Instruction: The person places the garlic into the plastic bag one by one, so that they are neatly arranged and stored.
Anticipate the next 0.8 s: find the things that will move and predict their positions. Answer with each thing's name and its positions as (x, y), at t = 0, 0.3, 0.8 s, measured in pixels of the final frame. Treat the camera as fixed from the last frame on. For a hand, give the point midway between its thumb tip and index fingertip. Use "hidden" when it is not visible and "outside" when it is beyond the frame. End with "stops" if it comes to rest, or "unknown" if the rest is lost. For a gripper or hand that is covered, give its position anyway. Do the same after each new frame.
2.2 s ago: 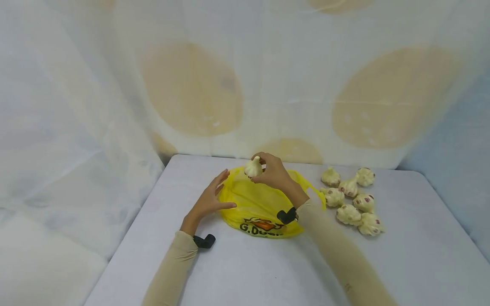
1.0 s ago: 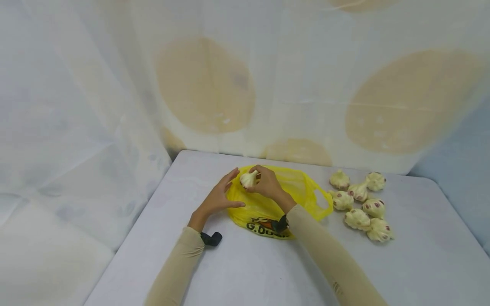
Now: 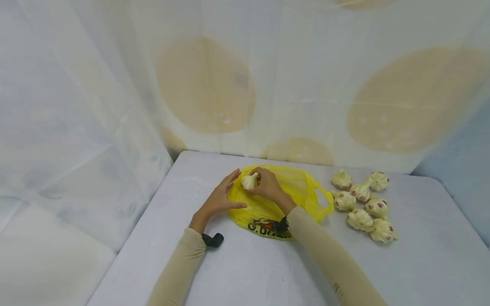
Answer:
right hand: (249, 184) (249, 182) (256, 172)

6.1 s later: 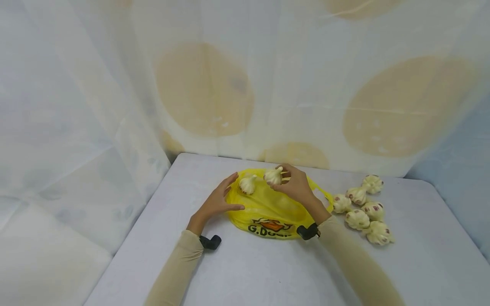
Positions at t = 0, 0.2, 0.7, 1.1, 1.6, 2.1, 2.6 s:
white garlic bulb: (273, 177) (271, 179) (265, 183) stops
right hand: (273, 178) (271, 180) (265, 184) stops

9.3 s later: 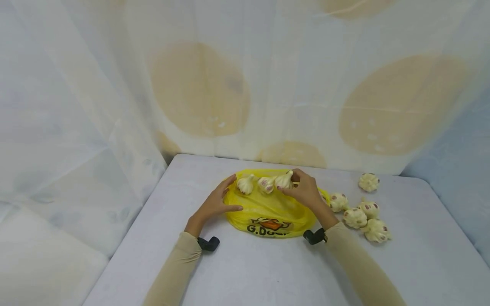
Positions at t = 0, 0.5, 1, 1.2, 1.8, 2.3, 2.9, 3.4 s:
white garlic bulb: (283, 181) (279, 184) (276, 186) (276, 187) (276, 187) (276, 186) (276, 188) (275, 190)
right hand: (284, 182) (280, 186) (276, 188) (277, 189) (276, 188) (276, 187) (276, 183) (272, 175)

